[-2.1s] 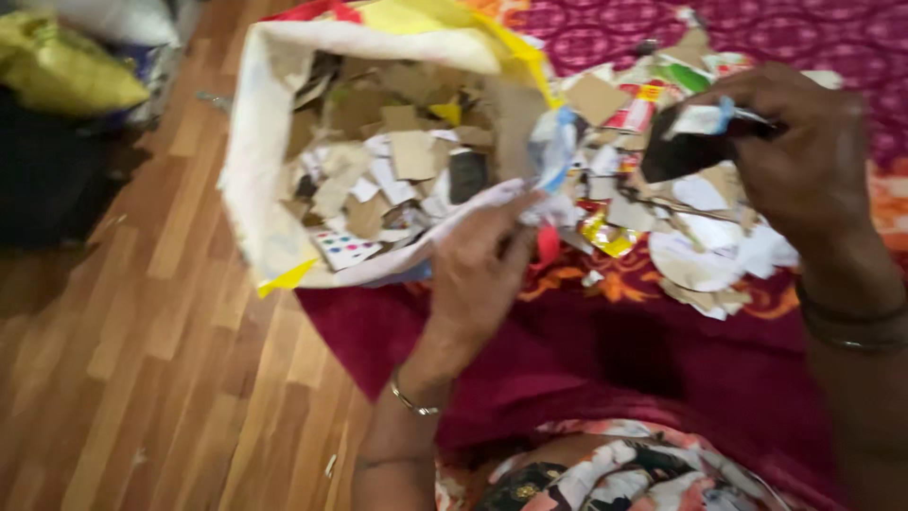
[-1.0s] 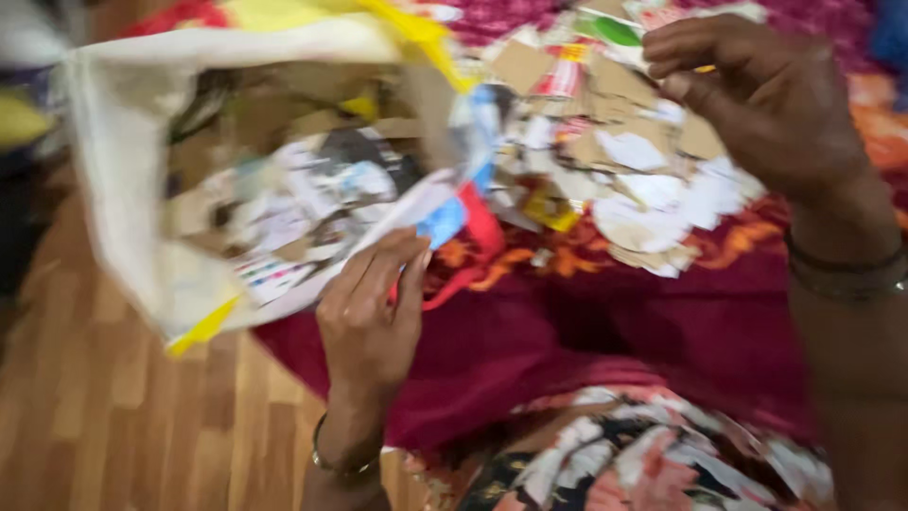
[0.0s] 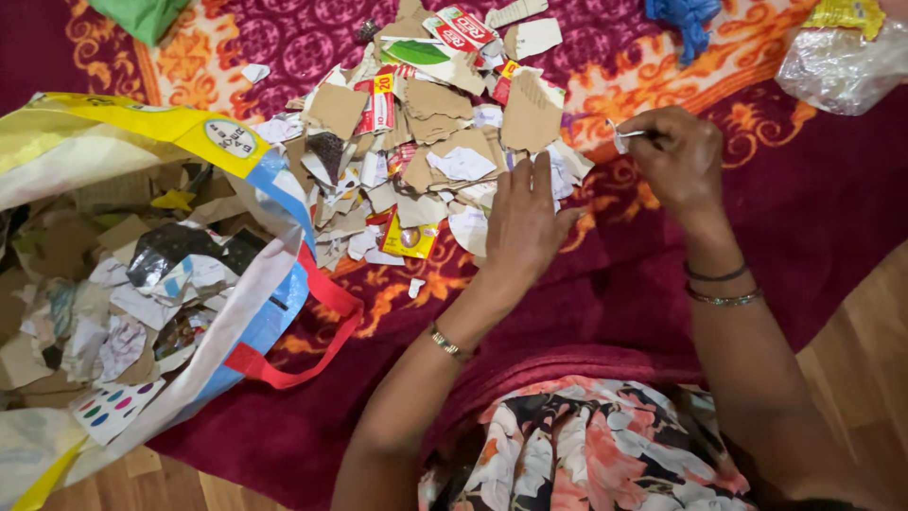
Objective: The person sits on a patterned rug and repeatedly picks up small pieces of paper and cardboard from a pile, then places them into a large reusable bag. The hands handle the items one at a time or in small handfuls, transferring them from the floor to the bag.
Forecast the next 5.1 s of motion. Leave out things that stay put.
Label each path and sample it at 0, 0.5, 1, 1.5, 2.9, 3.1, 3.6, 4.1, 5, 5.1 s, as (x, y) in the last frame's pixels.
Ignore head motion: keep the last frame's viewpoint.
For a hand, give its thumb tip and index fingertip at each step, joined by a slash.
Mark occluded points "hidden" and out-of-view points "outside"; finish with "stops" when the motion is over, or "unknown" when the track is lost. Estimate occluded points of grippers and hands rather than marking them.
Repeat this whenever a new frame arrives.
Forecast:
crumpled white paper: (558, 177) (535, 166) (452, 220) (391, 256) (80, 331) stops
blue-white paper and cardboard scraps: (621, 135) (590, 154) (558, 158) (583, 142) (158, 266) stops
white paper and pale cardboard bunch: (461, 163) (461, 163) (461, 163) (461, 163) (461, 163) (461, 163) (461, 163) (457, 171) (519, 59) (520, 52)
left hand: (574, 215)/(542, 156) (533, 175)/(531, 160) (445, 215)/(444, 199) (386, 261)/(386, 240) (56, 400)/outside (255, 391)/(233, 348) (428, 318)/(417, 288) (413, 307)/(413, 283) (431, 276)/(431, 263) (431, 276)/(431, 265)
right hand: (635, 140)/(626, 127) (614, 149)/(608, 138) (554, 170)/(563, 158) (589, 156)/(591, 133) (244, 236)/(184, 170) (403, 188)/(384, 155) (549, 210)/(549, 193) (463, 191)/(461, 157) (533, 64)/(536, 62) (528, 62)/(537, 62)

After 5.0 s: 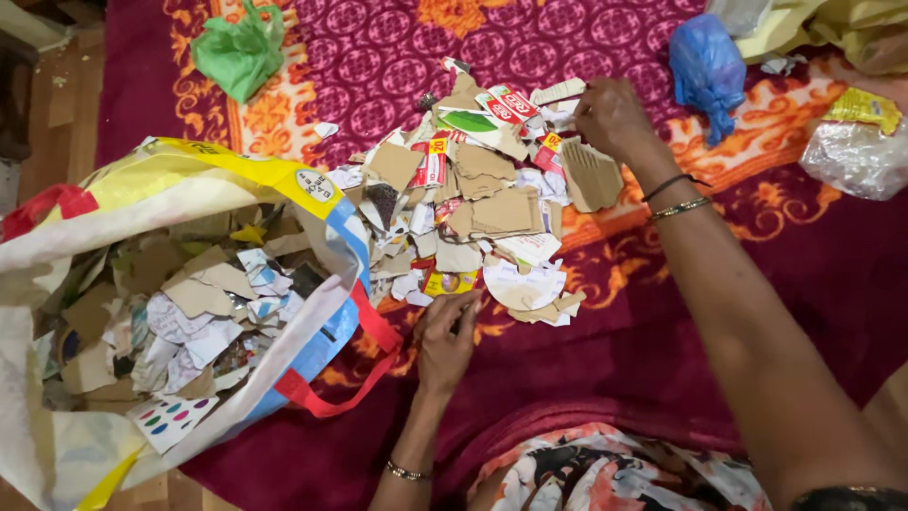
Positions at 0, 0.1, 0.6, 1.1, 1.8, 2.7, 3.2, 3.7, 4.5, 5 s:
white paper and pale cardboard bunch: (565, 114) (566, 108) (589, 86) (350, 208) (203, 314) stops
red and white logo carton piece: (509, 105) (509, 105) (509, 105) (509, 105) (509, 105) (509, 105) (509, 105) (509, 105) (518, 93) (531, 114)
red and yellow carton strip: (433, 162) (433, 162) (433, 162) (433, 162) (433, 162) (433, 162) (433, 162) (433, 162) (433, 162) (423, 133)
left hand: (477, 304)/(477, 291) (477, 304)/(477, 293) (478, 299)/(479, 287) (225, 360)/(210, 348) (371, 372)/(352, 345) (338, 113)/(323, 106) (428, 55)/(431, 46) (420, 54)/(424, 59) (422, 110)/(425, 117) (439, 126)/(434, 118)
right hand: (578, 119)/(581, 117) (574, 116)/(582, 117) (590, 100)/(585, 86) (337, 250)/(311, 211) (463, 140)/(453, 127) (666, 110)/(648, 100) (636, 102)/(630, 95) (633, 105)/(626, 99) (528, 103)/(524, 80) (547, 112)/(538, 87)

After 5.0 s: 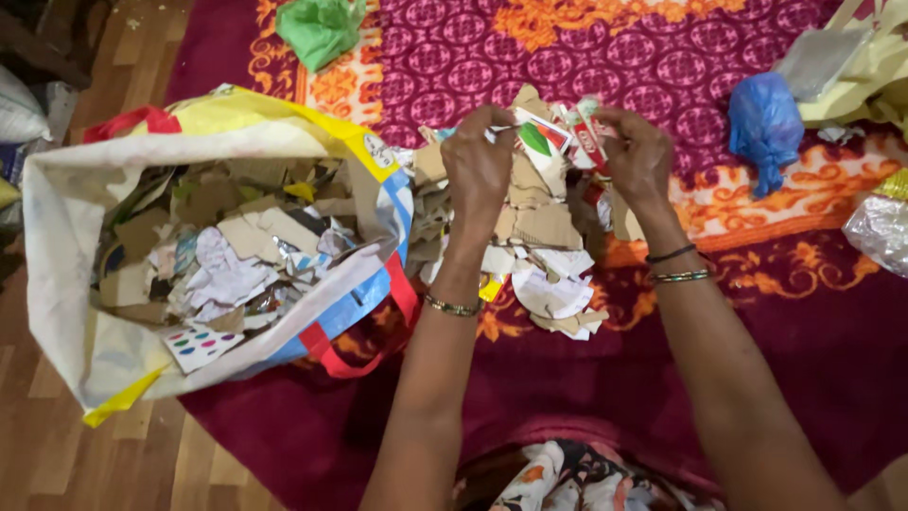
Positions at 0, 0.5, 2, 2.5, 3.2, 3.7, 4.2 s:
red and white logo carton piece: (587, 136) (530, 172) (313, 223) (313, 223) (313, 223) (313, 223) hidden
red and yellow carton strip: (490, 132) (452, 196) hidden hidden hidden hidden hidden
red carton piece with yellow label: hidden hidden (471, 179) (544, 170) (646, 209) (528, 226) (244, 185)
carton piece with red and green circles: hidden hidden hidden (430, 168) (471, 165) (415, 221) (185, 242)
left hand: (506, 128)/(504, 119) (432, 234)/(426, 221) (496, 328)/(487, 315) (468, 203)/(450, 167) (463, 165)/(461, 153) (379, 237)/(373, 207) (196, 255)/(135, 246)
right hand: (602, 138)/(598, 114) (551, 173)/(550, 154) (509, 187)/(476, 171) (559, 172)/(550, 162) (659, 218)/(651, 204) (553, 235)/(543, 208) (285, 215)/(278, 189)

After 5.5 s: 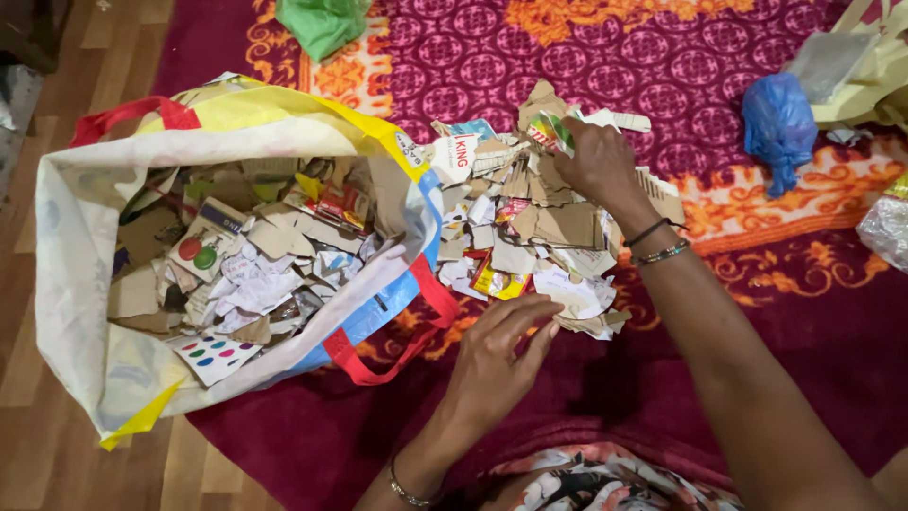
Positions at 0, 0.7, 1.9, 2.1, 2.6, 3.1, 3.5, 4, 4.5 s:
large reusable bag: (241, 248) (241, 248) (241, 248) (241, 248) (241, 248) (241, 248) (241, 248) (226, 231) (182, 211)
pile of paper and cardboard scraps: (539, 206) (539, 206) (539, 206) (539, 206) (539, 206) (539, 206) (539, 206) (539, 206) (564, 194)
red and green carton with leaf print: (550, 133) (555, 147) (565, 118) (470, 201) (198, 230) (181, 216) stops
long brown cardboard piece: hidden (676, 178) (658, 184) (603, 194) (253, 190) (233, 180) stops
left hand: (553, 328)/(556, 309) (557, 175)/(565, 149) (569, 157)/(538, 121) (492, 215)/(418, 160) (194, 240)/(162, 226) (227, 286)/(149, 253) (477, 304)/(441, 255) (390, 243)/(391, 196) (338, 211)/(353, 166)
right hand: (562, 157)/(565, 122) (687, 180)/(690, 161) (682, 199)/(686, 168) (626, 208)/(629, 169) (272, 206)/(229, 189) (362, 200)/(316, 202) (552, 140)/(533, 132) (485, 154)/(470, 154) (377, 253)/(363, 210)

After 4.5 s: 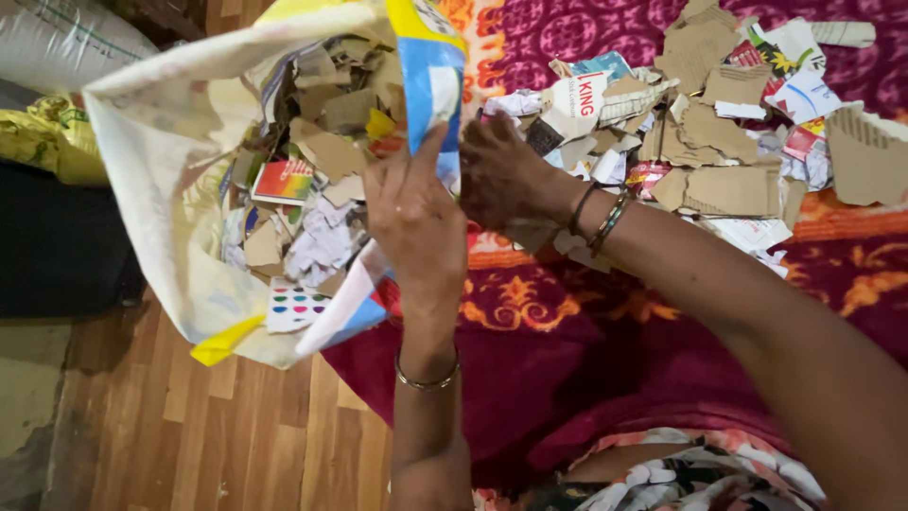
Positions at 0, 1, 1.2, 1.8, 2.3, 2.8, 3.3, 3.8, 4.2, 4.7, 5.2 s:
large reusable bag: (284, 177) (303, 197) (305, 191) (328, 195) stops
pile of paper and cardboard scraps: (695, 142) (675, 139) (677, 130) (717, 139) (736, 150) (697, 131) (685, 178) stops
large creased cardboard piece: (726, 190) (726, 190) (726, 190) (726, 190) (726, 190) (726, 190) (726, 190) (786, 238) (798, 236) (819, 211) (762, 288)
small brown cardboard piece: hidden hidden hidden hidden hidden hidden (646, 245) (646, 245) (646, 245) (646, 245) (699, 221)
left hand: (423, 173)/(438, 123) (451, 192)/(457, 153) (465, 198)/(468, 159) (564, 228)/(559, 195) (645, 31)/outside (622, 78)/(605, 65) (615, 204)/(614, 174) (533, 226)/(517, 194) (587, 244)/(574, 215) (601, 248)/(598, 218) (674, 212)/(666, 195)
right hand: (468, 211)/(454, 165) (519, 159)/(520, 138) (500, 135)/(487, 107) (646, 186)/(647, 129) (821, 97)/(842, 49) (704, 110)/(748, 47) (885, 184)/(899, 153) (790, 246)/(809, 197) (827, 216)/(841, 202) (852, 177)/(861, 178) (766, 226)/(767, 204)

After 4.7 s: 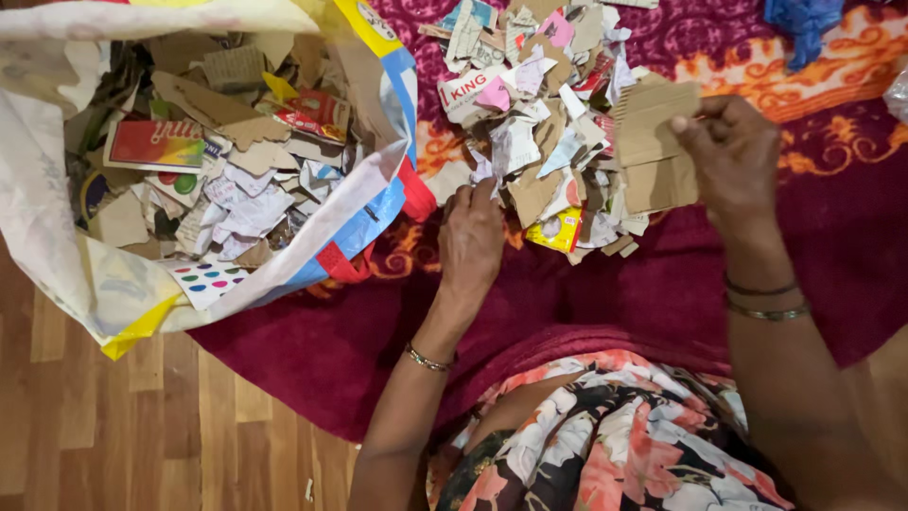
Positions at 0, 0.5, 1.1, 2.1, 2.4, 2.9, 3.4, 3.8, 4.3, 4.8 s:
large creased cardboard piece: (657, 145) (624, 216) (433, 155) (197, 142) stops
small brown cardboard piece: (532, 193) (569, 163) (287, 164) (123, 158) (123, 158) (123, 158) (123, 158) (123, 158) (123, 158) hidden
small pale cardboard scrap: (448, 180) (448, 180) (448, 180) (448, 180) (455, 176) (437, 169) (437, 177) (437, 234) (426, 257) (106, 123)
small white paper scraps: (484, 168) (484, 168) (484, 168) (484, 168) (474, 176) (472, 186) (486, 164) (468, 186) (512, 124) (217, 117)
left hand: (495, 203)/(488, 175) (547, 154)/(540, 141) (249, 191)/(227, 158) (458, 206)/(447, 177) (458, 201)/(438, 168) (435, 193)/(432, 198) (441, 200)/(417, 162) (437, 252)/(416, 210) (417, 270)/(389, 219) (176, 143)/(117, 122)
right hand: (678, 118)/(684, 120) (621, 163)/(621, 145) (486, 123)/(478, 111) (517, 178)/(503, 162) (506, 216)/(475, 196) (502, 213)/(483, 203) (492, 166)/(484, 142) (490, 192)/(493, 181) (511, 119)/(523, 127) (220, 91)/(202, 58)

